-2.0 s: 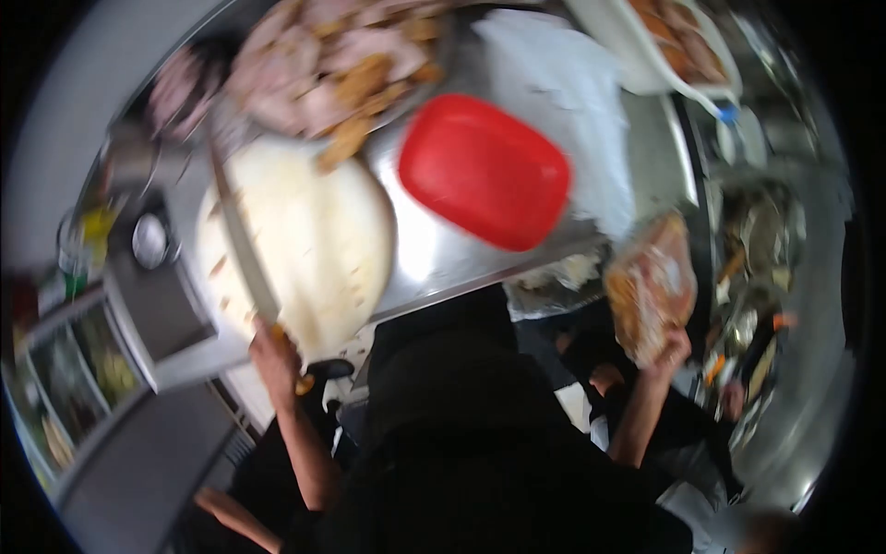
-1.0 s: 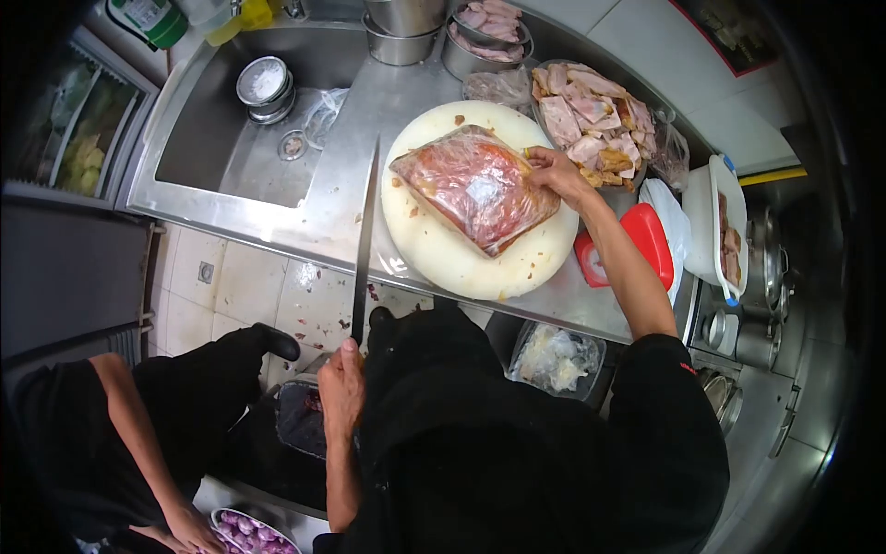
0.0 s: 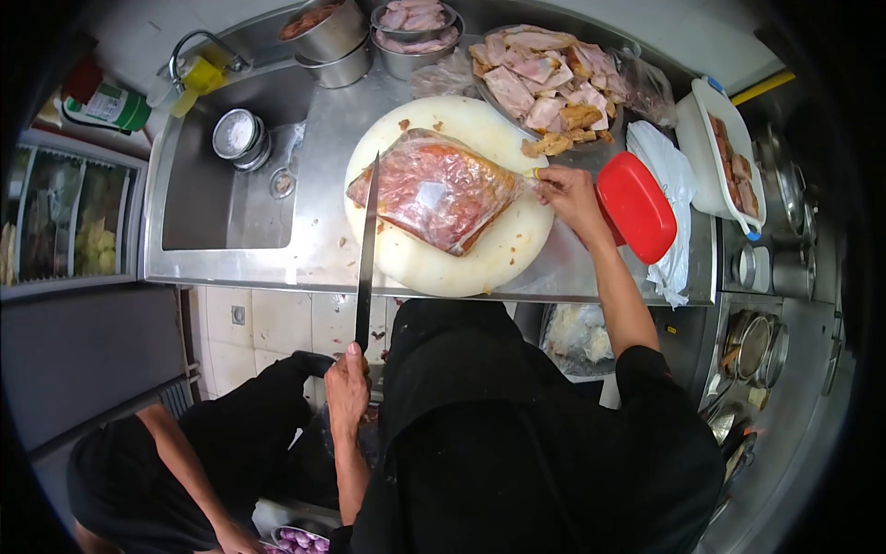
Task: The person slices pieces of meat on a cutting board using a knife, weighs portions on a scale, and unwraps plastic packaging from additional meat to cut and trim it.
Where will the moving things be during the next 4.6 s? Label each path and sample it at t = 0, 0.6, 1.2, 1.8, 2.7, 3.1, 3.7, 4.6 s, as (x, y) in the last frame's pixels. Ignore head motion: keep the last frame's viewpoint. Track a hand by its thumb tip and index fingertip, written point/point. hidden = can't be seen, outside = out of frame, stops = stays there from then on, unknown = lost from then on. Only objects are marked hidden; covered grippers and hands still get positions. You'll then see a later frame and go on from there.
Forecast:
long knife with yellow handle: (367, 270) (364, 276) (365, 290) (361, 282) (346, 334) (362, 311) (388, 299) (384, 286)
large slab of cured pork: (440, 190) (429, 192) (426, 193) (423, 193) (428, 211) (401, 170) (404, 185) (425, 171)
clear plastic meat bag: (443, 190) (429, 192) (426, 193) (423, 193) (404, 195) (390, 119) (414, 160) (429, 149)
left hand: (351, 345)/(360, 377) (352, 353)/(362, 381) (355, 357)/(367, 383) (351, 348)/(366, 375) (346, 414)/(354, 433) (367, 393)/(375, 411) (381, 379)/(384, 403) (378, 363)/(385, 385)
right hand: (538, 187)/(532, 178) (485, 232)/(475, 175) (479, 238)/(475, 174) (466, 224)/(471, 175) (332, 171)/(339, 159) (342, 18)/(314, 11) (437, 163)/(416, 102) (434, 95)/(416, 87)

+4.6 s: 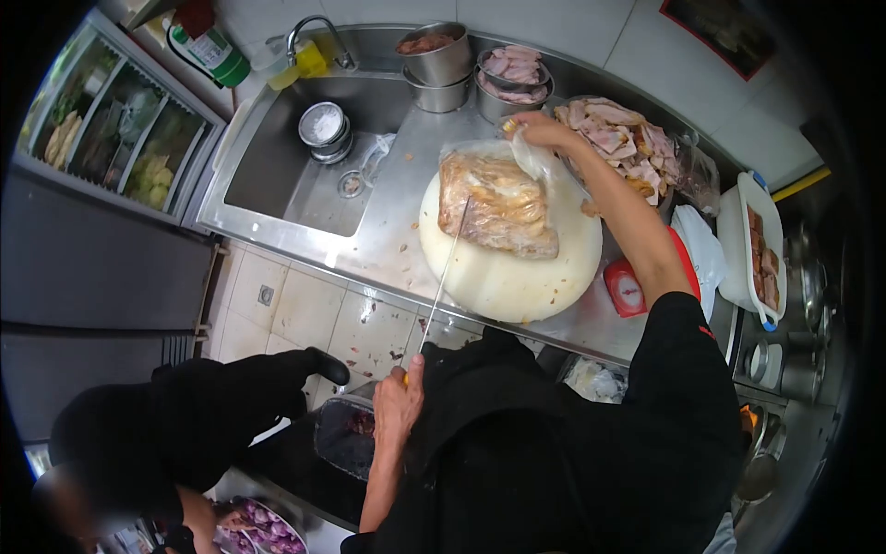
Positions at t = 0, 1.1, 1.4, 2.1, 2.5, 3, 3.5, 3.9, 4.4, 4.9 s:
long knife with yellow handle: (439, 291) (444, 311) (457, 298) (429, 327) (447, 310) (470, 279) (451, 315) (416, 295) (460, 274) (449, 273)
large slab of cured pork: (496, 205) (489, 216) (515, 206) (498, 223) (490, 225) (520, 192) (513, 197) (507, 199) stops
clear plastic meat bag: (504, 187) (498, 197) (534, 185) (533, 205) (544, 225) (579, 196) (569, 172) (559, 215) (674, 263) (626, 419)
left hand: (415, 356)/(410, 383) (424, 384)/(417, 419) (429, 367)/(421, 395) (388, 382)/(385, 425) (419, 381)/(413, 419) (454, 347)/(448, 383) (421, 357)/(414, 397) (382, 363)/(379, 401) (431, 313)/(416, 351) (418, 311)/(403, 344)
right hand: (520, 141)/(506, 130) (483, 143)/(484, 143) (527, 117)/(525, 120) (546, 182)/(560, 166) (555, 191)/(548, 176) (576, 128)/(564, 121) (575, 112)/(558, 100) (557, 232)/(582, 208) (681, 257)/(682, 238) (635, 432)/(640, 422)

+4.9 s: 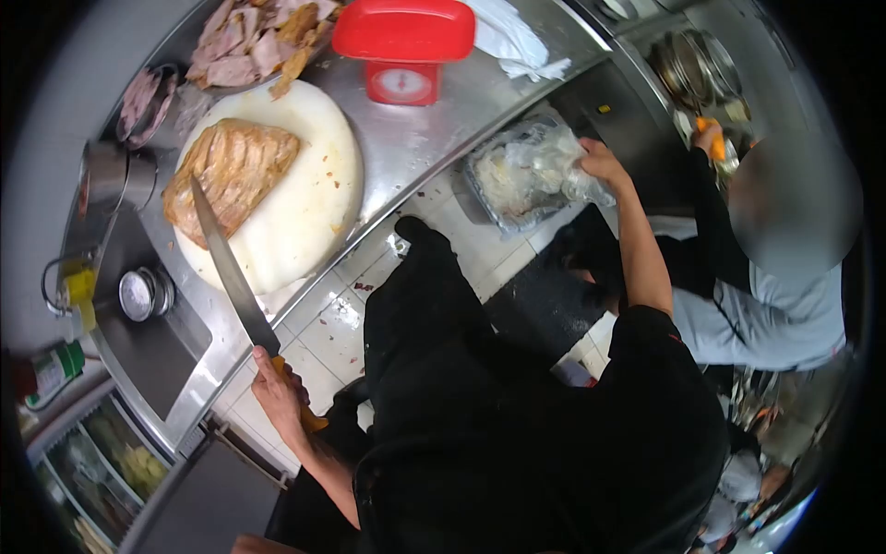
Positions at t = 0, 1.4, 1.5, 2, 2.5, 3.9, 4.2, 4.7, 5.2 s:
long knife with yellow handle: (238, 291) (227, 290) (233, 302) (259, 310) (253, 328) (236, 315) (256, 318) (252, 305) (183, 269)
large slab of cured pork: (231, 177) (231, 177) (231, 177) (232, 177) (219, 185) (178, 143) (227, 172) stops
left hand: (254, 346)/(289, 371) (274, 359)/(323, 370) (280, 365)/(327, 376) (304, 374)/(347, 390) (292, 388)/(332, 396) (272, 360)/(319, 372) (288, 371)/(332, 385) (288, 366)/(329, 375) (212, 316)/(260, 332)
right hand: (578, 163)/(573, 150) outside (226, 1)/outside (216, 180)/(197, 138) (234, 201)/(191, 162) (170, 156)/(164, 133) (212, 166)/(211, 148) (193, 205)/(165, 173) (191, 205)/(169, 167)

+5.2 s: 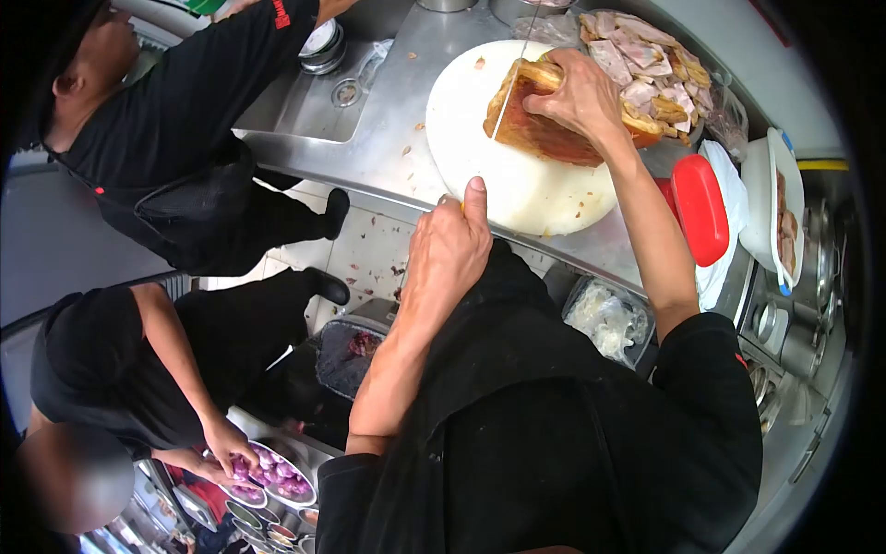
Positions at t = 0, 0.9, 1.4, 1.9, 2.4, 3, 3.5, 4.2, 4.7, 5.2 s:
long knife with yellow handle: (498, 125) (496, 152) (512, 89) (482, 167) (478, 178) (491, 142) (483, 159) (479, 154) (465, 171) (477, 156)
left hand: (477, 180)/(462, 224) (468, 231)/(453, 266) (501, 117)/(490, 160) (461, 247)/(444, 272) (462, 232)/(450, 271) (473, 197)/(460, 238) (464, 226)/(450, 262) (456, 211)/(440, 251) (438, 205)/(440, 263) (457, 223)/(440, 262)

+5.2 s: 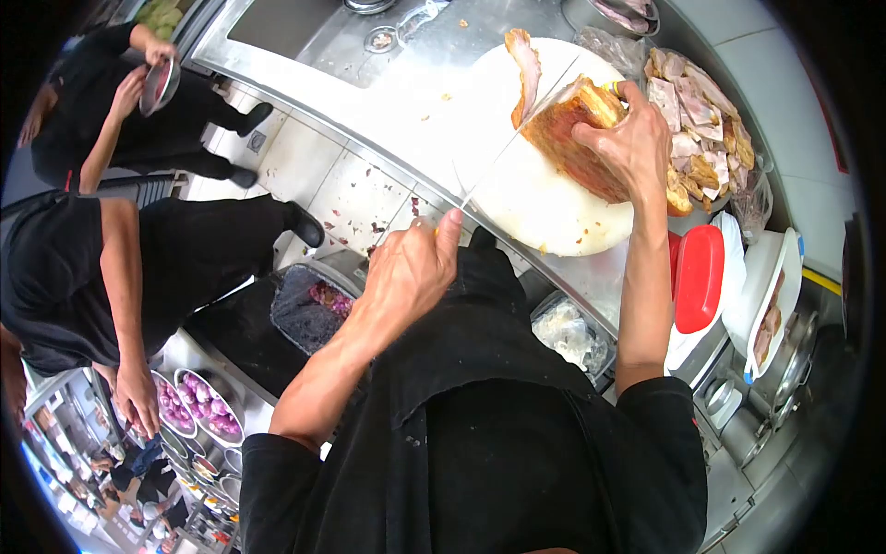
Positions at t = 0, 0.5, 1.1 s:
long knife with yellow handle: (501, 152) (484, 177) (417, 129)
large slab of cured pork: (588, 144) (605, 129) (610, 120)
trimmed pork end slice: (525, 75) (525, 75) (561, 41)
left hand: (457, 216)/(426, 249) (426, 253)/(407, 283) (391, 227)/(383, 275)
right hand: (585, 125)/(616, 93) (606, 81)/(626, 69) (508, 86)/(508, 57)

